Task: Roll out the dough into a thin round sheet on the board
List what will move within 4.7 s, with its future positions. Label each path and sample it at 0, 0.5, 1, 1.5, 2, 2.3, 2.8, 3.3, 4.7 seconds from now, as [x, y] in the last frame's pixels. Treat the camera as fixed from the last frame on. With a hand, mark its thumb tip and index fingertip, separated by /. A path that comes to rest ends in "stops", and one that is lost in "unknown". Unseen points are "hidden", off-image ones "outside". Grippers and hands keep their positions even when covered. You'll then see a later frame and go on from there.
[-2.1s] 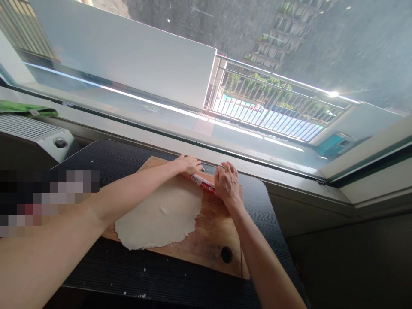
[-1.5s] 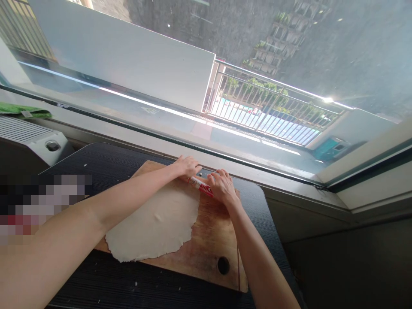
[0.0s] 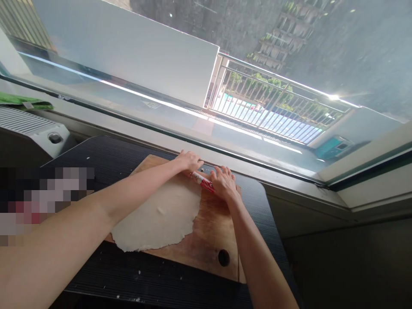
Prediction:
wooden rolling pin with red label: [205, 182] [199, 181] [173, 190] [180, 187] [181, 184] [182, 191] [181, 182] [182, 178] [182, 170]
left hand: [203, 162]/[200, 164] [184, 138]/[185, 144] [166, 167]/[168, 169] [173, 168]/[173, 159] [171, 162]/[172, 158] [167, 180]/[173, 168] [172, 164]/[173, 156] [172, 160]/[172, 162] [174, 154]/[171, 156]
right hand: [213, 170]/[213, 167] [203, 188]/[205, 189] [183, 187]/[184, 184] [189, 169]/[194, 163] [191, 163]/[195, 159] [187, 179]/[191, 172] [188, 166]/[191, 162] [189, 161]/[192, 162] [189, 155]/[190, 161]

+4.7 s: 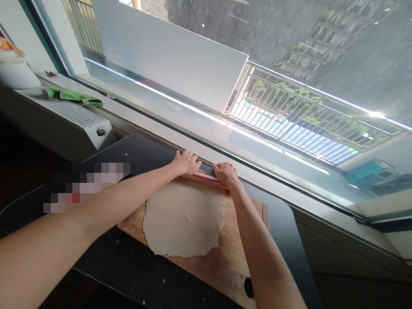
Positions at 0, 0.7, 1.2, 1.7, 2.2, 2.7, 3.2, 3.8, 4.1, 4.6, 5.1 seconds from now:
wooden rolling pin with red label: [206, 178] [206, 179] [206, 177] [207, 180] [241, 205] [244, 224] [244, 206] [244, 205] [243, 206] [243, 201] [243, 205]
left hand: [200, 161]/[196, 162] [200, 156]/[195, 159] [199, 158]/[194, 158] [195, 152]/[196, 152] [162, 193]/[169, 188] [162, 204]/[167, 193] stops
right hand: [214, 164]/[214, 169] [217, 160]/[214, 164] [215, 164]/[214, 171] [214, 180]/[209, 174] [250, 209]/[241, 202] [216, 185]/[217, 181] [222, 167]/[221, 169] [217, 168]/[217, 171] [221, 167]/[217, 171] [214, 169]/[214, 170] [215, 170]/[219, 165]

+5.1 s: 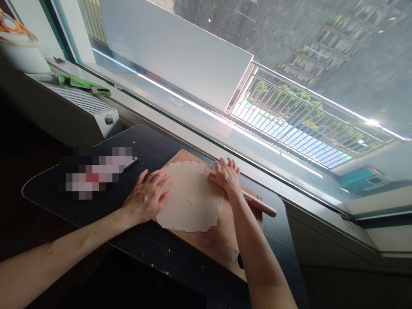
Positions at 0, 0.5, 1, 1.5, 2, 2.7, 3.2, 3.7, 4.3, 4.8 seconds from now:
wooden rolling pin with red label: [241, 195] [240, 200] [240, 200] [230, 218] [231, 217] [232, 208] [232, 207] [234, 202] stops
right hand: [216, 162]/[220, 159] [209, 173]/[215, 167] [222, 171]/[221, 169] [209, 204]/[207, 204] [201, 178]/[205, 171] [210, 167]/[214, 164] [211, 166]/[214, 165] [214, 163]/[216, 164] [218, 161]/[218, 162] [220, 161]/[221, 163]

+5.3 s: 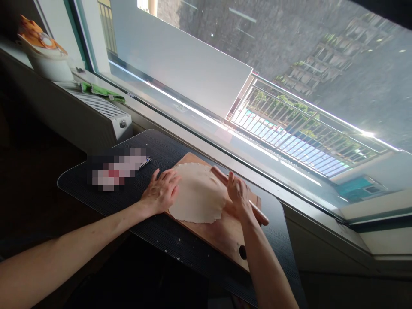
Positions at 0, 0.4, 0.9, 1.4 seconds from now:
wooden rolling pin with red label: [239, 195] [234, 187] stops
right hand: [232, 170]/[227, 180] [222, 173]/[222, 181] [214, 161]/[214, 160] [211, 168]/[213, 163]

